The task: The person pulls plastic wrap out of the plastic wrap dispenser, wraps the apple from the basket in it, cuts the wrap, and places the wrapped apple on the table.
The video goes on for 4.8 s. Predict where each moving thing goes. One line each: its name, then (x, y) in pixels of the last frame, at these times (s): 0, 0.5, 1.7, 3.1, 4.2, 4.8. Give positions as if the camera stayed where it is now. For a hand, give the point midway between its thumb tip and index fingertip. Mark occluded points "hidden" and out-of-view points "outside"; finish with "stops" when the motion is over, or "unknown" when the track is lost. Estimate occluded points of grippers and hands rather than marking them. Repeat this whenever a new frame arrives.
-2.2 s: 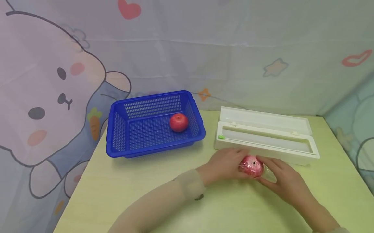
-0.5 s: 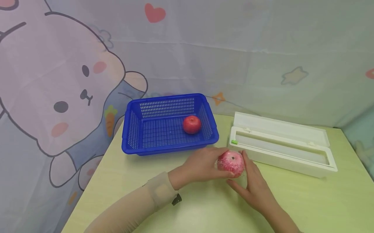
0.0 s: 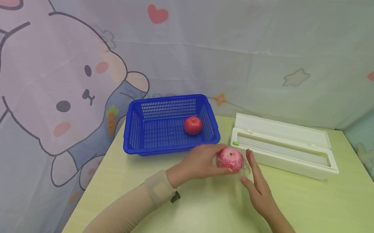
apple wrapped in plastic film: (230, 160) (236, 159) (236, 160) (238, 168) (241, 163) (240, 161)
right hand: (244, 160) (251, 155) (251, 157) (245, 157) (246, 154) (246, 153)

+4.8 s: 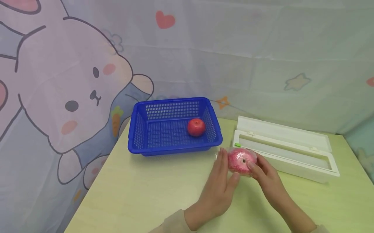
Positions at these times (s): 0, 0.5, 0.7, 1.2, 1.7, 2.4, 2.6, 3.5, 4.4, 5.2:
apple wrapped in plastic film: (242, 162) (242, 163) (242, 166) (240, 165) (238, 164) (233, 161) (233, 161) (231, 161) (227, 166) (212, 168)
left hand: (232, 158) (230, 155) (231, 154) (231, 154) (229, 156) (227, 154) (228, 154) (224, 150) (222, 154) (209, 159)
right hand: (248, 154) (247, 156) (248, 157) (247, 157) (244, 156) (243, 154) (237, 158) (234, 158) (231, 164) (216, 164)

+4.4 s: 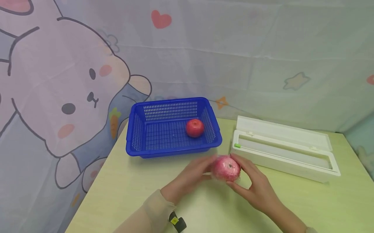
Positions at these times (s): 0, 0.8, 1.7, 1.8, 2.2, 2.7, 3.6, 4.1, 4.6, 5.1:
apple wrapped in plastic film: (226, 168) (211, 170) (203, 169) (203, 169) (203, 169) (205, 165) stops
left hand: (221, 155) (209, 160) (202, 161) (202, 161) (201, 161) (223, 161) (254, 148) (250, 149) stops
right hand: (231, 165) (215, 166) (207, 166) (207, 166) (211, 165) (243, 166) (302, 161) (302, 160) (302, 162) (304, 163)

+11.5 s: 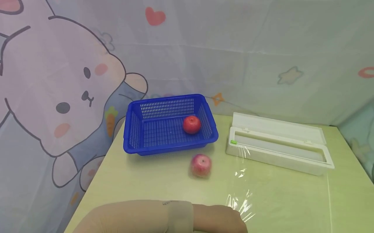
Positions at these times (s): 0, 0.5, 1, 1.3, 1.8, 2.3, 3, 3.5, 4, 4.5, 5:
clear plastic wrap sheet: (280, 196) (278, 195) (276, 194) (276, 194) (269, 193) stops

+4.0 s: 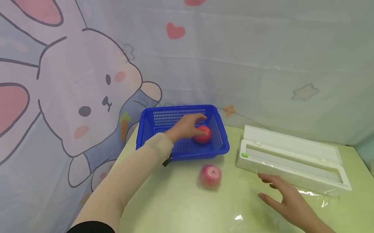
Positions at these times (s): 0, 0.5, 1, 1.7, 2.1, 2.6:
right hand: (258, 180) (255, 183) (253, 187) stops

